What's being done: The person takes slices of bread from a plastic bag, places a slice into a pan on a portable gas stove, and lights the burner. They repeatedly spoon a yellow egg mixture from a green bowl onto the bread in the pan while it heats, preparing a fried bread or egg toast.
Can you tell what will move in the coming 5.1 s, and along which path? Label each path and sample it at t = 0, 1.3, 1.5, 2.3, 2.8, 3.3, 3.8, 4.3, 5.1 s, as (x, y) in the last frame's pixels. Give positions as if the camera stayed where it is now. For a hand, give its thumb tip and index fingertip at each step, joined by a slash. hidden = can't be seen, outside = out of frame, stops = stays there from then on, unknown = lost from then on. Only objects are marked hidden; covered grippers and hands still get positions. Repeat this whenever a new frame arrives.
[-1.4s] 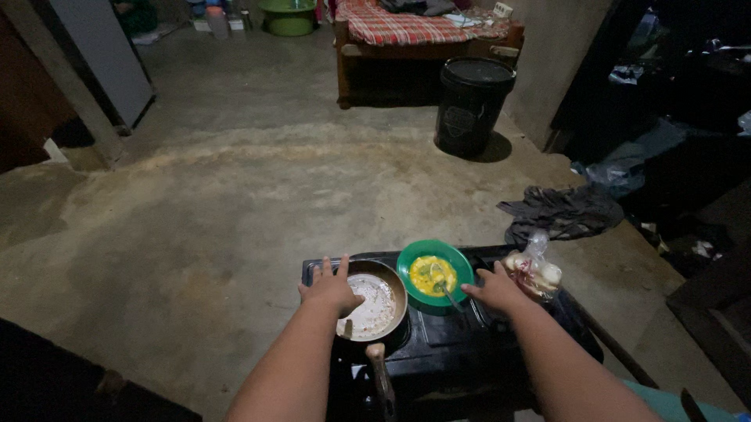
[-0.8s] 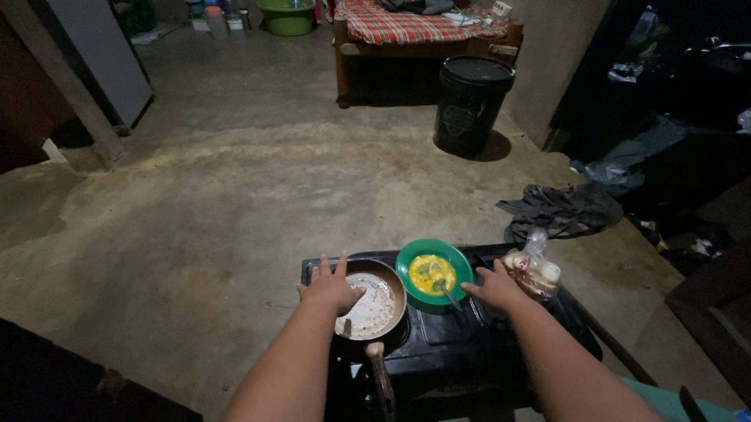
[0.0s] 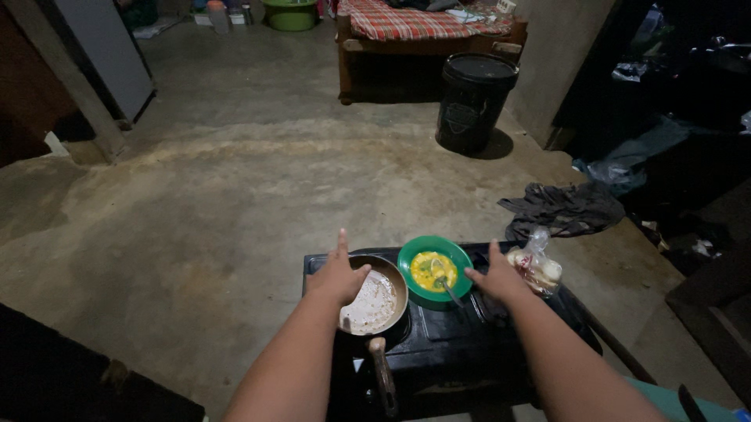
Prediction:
clear plastic bag of bread: (535, 267) (535, 267) (535, 267) (535, 267) (535, 267) (535, 267) (535, 267) (535, 279) (531, 285)
left hand: (370, 268)/(338, 229) (371, 292)/(366, 262) (374, 335)/(360, 321) (446, 287)/(429, 252) (580, 352)/(563, 306) (615, 398)/(607, 333) (569, 297)/(543, 260) (527, 268)/(510, 252) (511, 270)/(520, 257)
right hand: (462, 270)/(495, 236) (417, 325)/(426, 302) (379, 362)/(392, 338) (483, 278)/(489, 255) (644, 372)/(655, 344) outside (610, 327)/(622, 304) (532, 283)/(542, 255) (558, 277)/(548, 265)

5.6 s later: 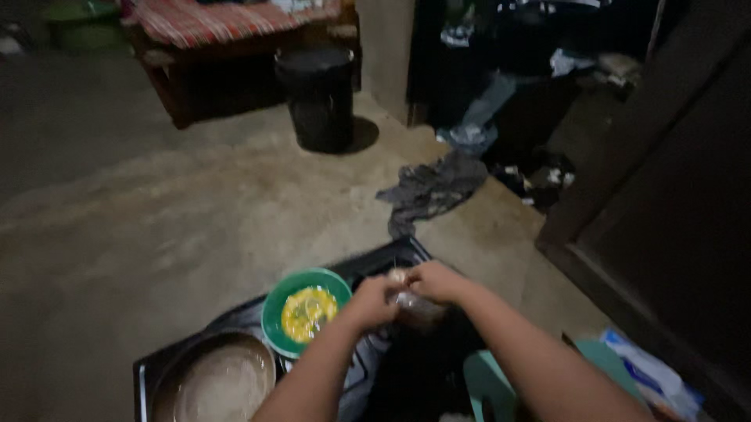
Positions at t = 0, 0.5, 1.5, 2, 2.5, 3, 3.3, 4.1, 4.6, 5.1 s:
clear plastic bag of bread: (412, 302) (416, 301) (406, 304) (413, 297) (401, 300) (407, 301) (410, 302) (407, 283) stops
slice of white bread: hidden hidden (404, 286) (412, 259) (397, 277) (400, 288) (401, 285) (397, 261) (447, 242) (604, 336)
slice of white bread with a hole: hidden hidden hidden hidden hidden hidden hidden (414, 271) (473, 264) (651, 335)
left hand: (401, 303)/(410, 288) (409, 289)/(404, 287) (406, 321)/(387, 247) (409, 259)/(400, 249) (383, 257)/(385, 269) (393, 289)/(386, 277) (391, 297)/(388, 278) (400, 269)/(384, 259) (457, 254)/(457, 248) (613, 340)/(610, 325)
right hand: (412, 288)/(402, 283) (415, 278)/(421, 275) (417, 288)/(419, 277) (429, 256)/(424, 243) (405, 272)/(401, 261) (417, 292)/(407, 280) (415, 300)/(409, 280) (414, 276)/(416, 246) (475, 263)/(483, 244) (662, 340)/(661, 335)

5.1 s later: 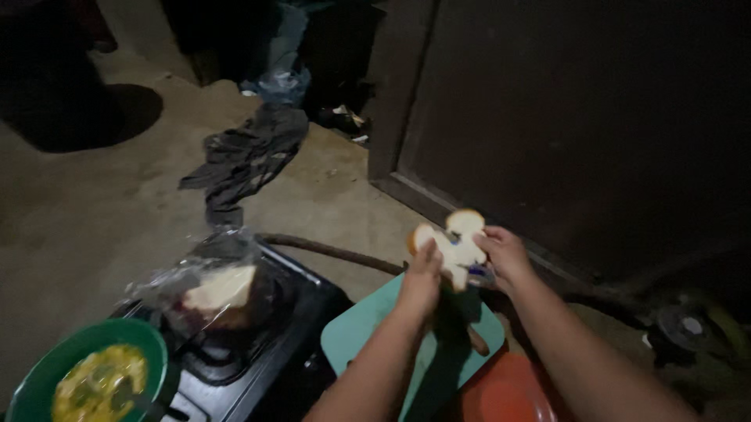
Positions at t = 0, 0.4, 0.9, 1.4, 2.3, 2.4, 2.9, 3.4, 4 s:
slice of white bread: (434, 252) (442, 284) (426, 288) (426, 290) (330, 329) (339, 332) (343, 329) (377, 336) (368, 349)
slice of white bread with a hole: (466, 236) (475, 273) (466, 275) (473, 281) stops
white paper tissue: hidden hidden hidden (492, 221) (388, 347) (393, 321) (398, 313) (403, 305) (233, 287)
left hand: (440, 254)/(437, 239) (436, 290)/(434, 276) (420, 293)/(421, 282) (412, 295)/(415, 279) (324, 333)/(301, 336) (332, 336)/(304, 337) (329, 339)/(329, 334) (373, 348)/(349, 348) (236, 328)/(211, 322)
right hand: (476, 234)/(476, 229) (486, 263)/(485, 254) (479, 269)/(480, 250) (514, 220)/(513, 224) (395, 360)/(391, 339) (400, 334)/(395, 317) (384, 334)/(370, 315) (405, 307)/(400, 297) (239, 277)/(248, 266)

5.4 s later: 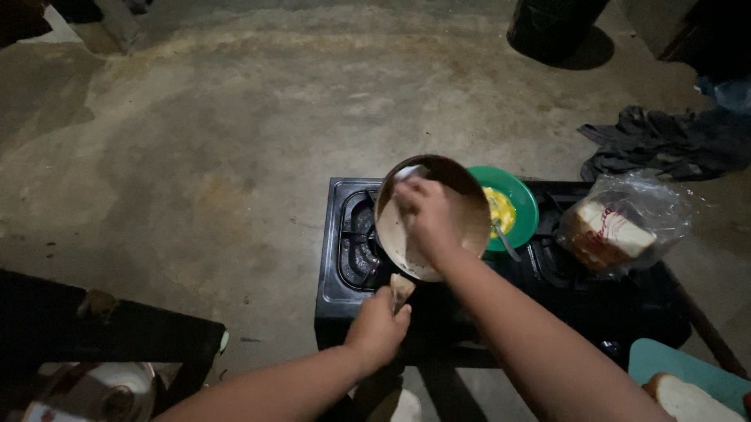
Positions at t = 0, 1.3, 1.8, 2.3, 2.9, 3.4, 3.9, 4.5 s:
frying pan with wooden handle: (432, 218) (431, 201) (423, 210) (424, 203) (416, 206) (387, 224) (393, 232) (391, 224)
white paper tissue: (410, 176) (468, 186) (437, 212) (412, 235) (415, 240) (414, 231) (421, 240) (445, 243)
left hand: (407, 309)/(394, 305) (409, 289)/(393, 288) (401, 294)/(387, 292) (395, 292)/(379, 287) (399, 290)/(384, 284) (387, 299)/(383, 302) (386, 304)/(381, 315) (372, 278)/(353, 265)
right hand: (411, 210)/(399, 191) (464, 221)/(458, 201) (436, 219)/(435, 208) (413, 252)/(399, 246) (423, 254)/(412, 241) (426, 236)/(414, 220) (429, 245)/(418, 231) (459, 246)/(446, 228)

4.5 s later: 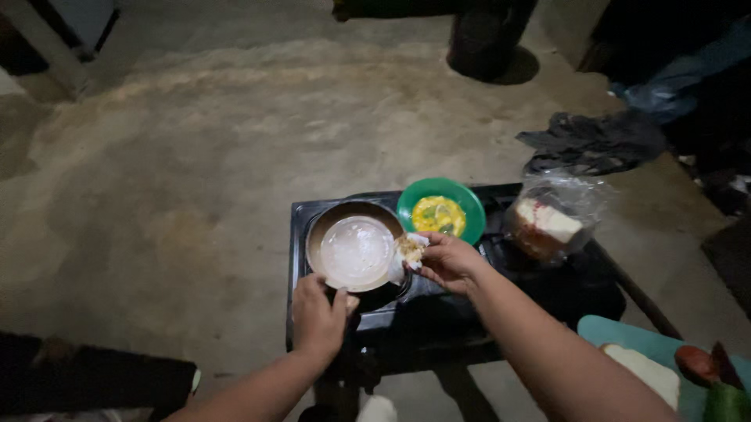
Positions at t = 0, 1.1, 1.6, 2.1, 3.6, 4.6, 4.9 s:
slice of white bread: (642, 373) (642, 373) (642, 373) (642, 373) (581, 299) (422, 246) (416, 239)
white paper tissue: (408, 252) hidden (693, 308) (691, 322) stops
left hand: (342, 293)/(323, 283) (589, 307)/(589, 306) (608, 355)/(599, 341) (574, 308)/(568, 295) (526, 283)/(517, 275) (402, 246)/(404, 250) (399, 238)/(402, 241)
right hand: (420, 254)/(407, 238) (606, 302)/(601, 291) (725, 328)/(746, 299) (677, 347)/(678, 336) (592, 296)/(578, 286) (454, 261)/(470, 251) (453, 238)/(462, 237)

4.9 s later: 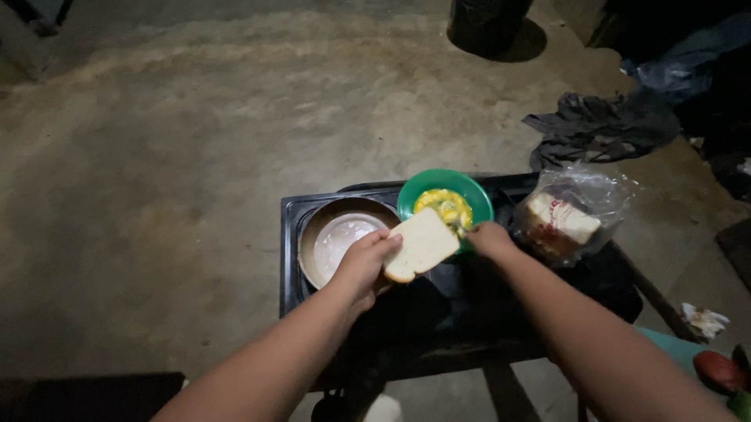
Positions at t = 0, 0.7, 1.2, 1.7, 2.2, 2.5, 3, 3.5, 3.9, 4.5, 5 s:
slice of white bread: (419, 244) (400, 202) (387, 230) (386, 238) (389, 240) (386, 241) (380, 244) stops
metal spoon: (461, 231) (463, 206) (465, 230) (463, 215) (455, 229) (459, 218) (459, 197) (461, 204) (457, 224) (481, 224) (462, 228)
left hand: (399, 238)/(402, 241) (380, 194)/(387, 200) (368, 223)/(377, 229) (366, 232)/(375, 236) (370, 232)/(378, 236) (368, 232)/(375, 237) (360, 234)/(367, 235) stops
right hand: (455, 232)/(465, 231) (479, 214)/(484, 217) (474, 229)/(476, 228) (471, 220)/(470, 221) (462, 232)/(458, 229) (467, 222)/(465, 224) (473, 207)/(467, 204) (471, 207)/(472, 206) (461, 223)/(462, 221) (494, 221)/(499, 219) (476, 227)/(477, 225)

